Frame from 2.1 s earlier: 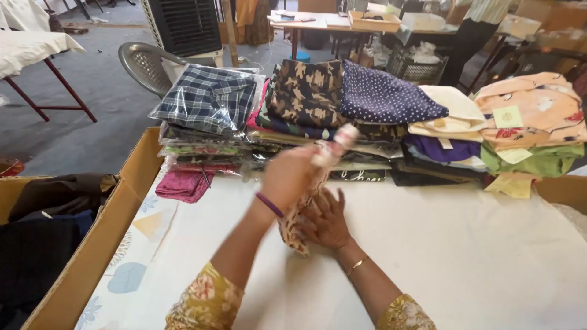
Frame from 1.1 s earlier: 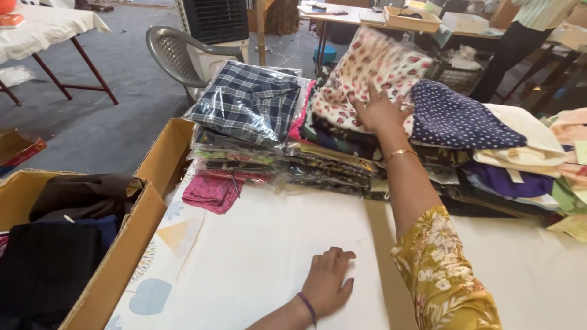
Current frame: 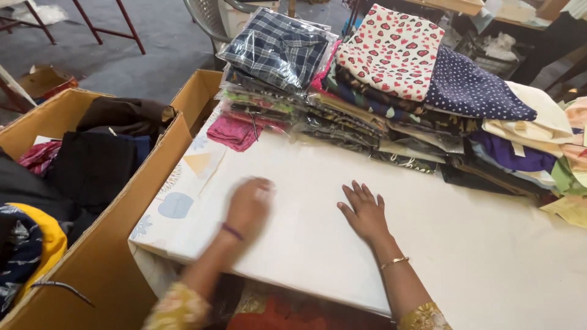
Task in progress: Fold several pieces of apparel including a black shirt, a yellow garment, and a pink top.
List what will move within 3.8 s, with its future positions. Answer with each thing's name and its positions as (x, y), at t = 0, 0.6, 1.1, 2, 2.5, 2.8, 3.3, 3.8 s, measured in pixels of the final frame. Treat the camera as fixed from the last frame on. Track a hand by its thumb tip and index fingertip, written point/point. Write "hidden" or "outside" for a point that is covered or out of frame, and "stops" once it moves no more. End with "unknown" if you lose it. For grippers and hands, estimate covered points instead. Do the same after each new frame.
black drawstring pants: (92, 170) (95, 168) (88, 174) (388, 177) (327, 178) (322, 180) (323, 184) (397, 169)
left hand: (268, 191)/(268, 187) (101, 194)/(99, 189) (108, 161)/(108, 159) (351, 92)/(350, 91) (229, 130)/(222, 129) (285, 144)/(282, 139) (323, 150)/(312, 131) (405, 135)/(412, 123)
right hand: (339, 205)/(344, 187) (337, 209)/(343, 191) (336, 206)/(341, 188) (438, 198)/(431, 197) (442, 203)/(444, 195) (411, 189)/(426, 179) (421, 187)/(426, 189) (490, 189)/(493, 190)

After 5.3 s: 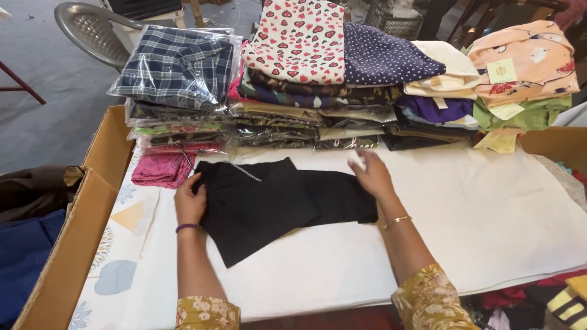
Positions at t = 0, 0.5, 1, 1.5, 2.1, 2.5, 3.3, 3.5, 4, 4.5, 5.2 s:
black drawstring pants: (275, 202) (277, 200) (277, 200) (284, 198) (282, 199) (287, 197) (291, 195) (293, 194) (302, 190) (303, 190) (296, 196)
left hand: (207, 187)/(200, 175) (201, 190)/(183, 169) (193, 188)/(177, 175) (208, 199)/(207, 186) (225, 190)/(213, 172) (223, 189)/(211, 173) (224, 190)/(212, 175) (216, 188)/(214, 174) (221, 184)/(220, 172) (281, 210)/(283, 206) (216, 191)/(192, 180)
right hand: (350, 162)/(358, 149) (365, 170)/(367, 167) (371, 175)/(373, 171) (381, 172)/(394, 152) (323, 185)/(326, 164) (358, 175)/(371, 161) (269, 241)/(263, 211) (261, 237)/(257, 229) (402, 165)/(398, 162) (402, 179)/(408, 170) (391, 177)/(404, 168)

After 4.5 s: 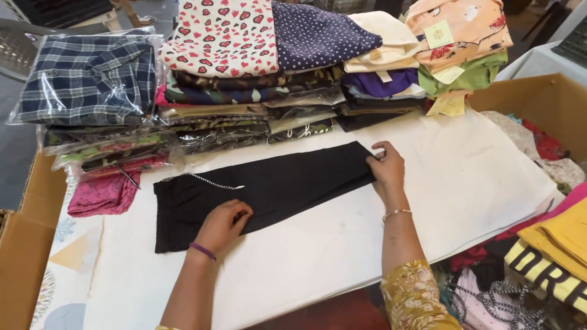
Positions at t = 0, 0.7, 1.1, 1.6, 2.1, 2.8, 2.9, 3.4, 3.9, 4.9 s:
black drawstring pants: (266, 192) (264, 197) (257, 187) (236, 212) (189, 212) (233, 222) (226, 222) (188, 225) (208, 201) (251, 198)
left hand: (249, 217)/(250, 212) (178, 208)/(150, 202) (151, 208)/(153, 186) (115, 202)/(122, 200) (62, 219)/(69, 220) (102, 205)/(101, 201) (88, 208)/(88, 204) (50, 229)/(47, 227) (63, 222)/(59, 214) (220, 196)/(218, 193)
right hand: (369, 159)/(374, 149) (358, 159)/(369, 147) (371, 156)/(360, 143) (344, 177)/(339, 155) (306, 210)/(289, 199) (334, 175)/(332, 175) (336, 180)/(328, 188) (292, 238)/(277, 224) (343, 169)/(341, 166) (345, 163)/(351, 148)

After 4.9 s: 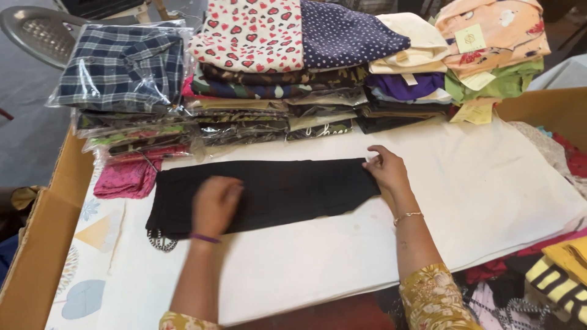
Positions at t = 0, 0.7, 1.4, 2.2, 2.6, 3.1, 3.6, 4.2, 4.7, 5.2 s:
black drawstring pants: (266, 192) (264, 191) (282, 189) (256, 190) (263, 191) (241, 192) (246, 188) (273, 170) (469, 40) (333, 23)
left hand: (238, 187)/(236, 184) (282, 210)/(280, 208) (269, 195)/(273, 184) (259, 187)/(250, 172) (227, 173)/(242, 169) (214, 185)/(208, 187) (227, 181)/(230, 175) (227, 178)/(227, 160) (235, 183)/(224, 160) (240, 182)/(229, 164)
right hand: (363, 166)/(370, 151) (367, 169)/(372, 167) (377, 159)/(385, 139) (322, 169)/(326, 153) (315, 157)/(326, 117) (281, 186)/(284, 176) (255, 246)/(256, 180) (300, 162)/(285, 164) (410, 73)/(430, 63) (339, 62)/(334, 36)

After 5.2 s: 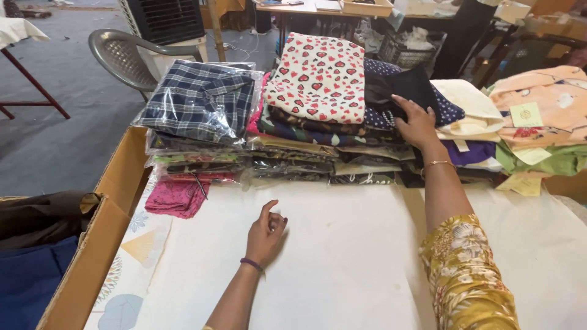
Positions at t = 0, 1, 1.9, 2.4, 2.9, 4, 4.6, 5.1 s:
yellow drawstring pants: hidden outside (273, 256) (271, 270) (270, 279) (379, 241) (355, 224) (316, 225)
left hand: (285, 220)/(276, 201) (282, 229)/(276, 208) (289, 231)/(287, 215) (290, 235)/(289, 221) (298, 228)/(298, 218) (323, 242)/(310, 228) (298, 210)/(284, 178) (239, 227)/(224, 201)
right hand: (396, 121)/(394, 98) outside (326, 191)/(323, 164) outside/(209, 314) outside (472, 214)/(491, 208) (444, 213)/(451, 206) (429, 214)/(427, 208)

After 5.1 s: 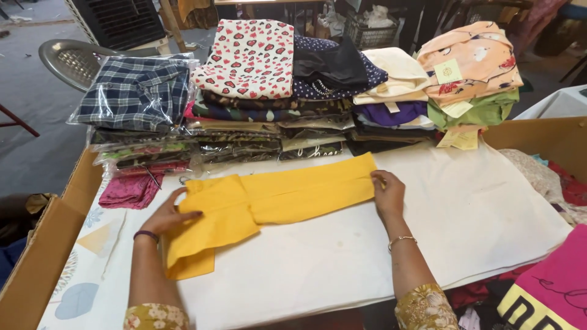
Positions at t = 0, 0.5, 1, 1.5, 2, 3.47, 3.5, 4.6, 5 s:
left hand: (198, 213)/(183, 190) (205, 204)/(203, 187) (209, 216)/(207, 190) (206, 209)/(205, 191) (202, 199)/(196, 191) (199, 199)/(195, 191) stops
right hand: (374, 178)/(372, 173) (381, 179)/(381, 174) (380, 188)/(384, 180) (265, 216)/(264, 195) (311, 186)/(319, 167) (312, 192)/(319, 172) (302, 196)/(306, 176) (323, 185)/(331, 170) (260, 232)/(255, 212)

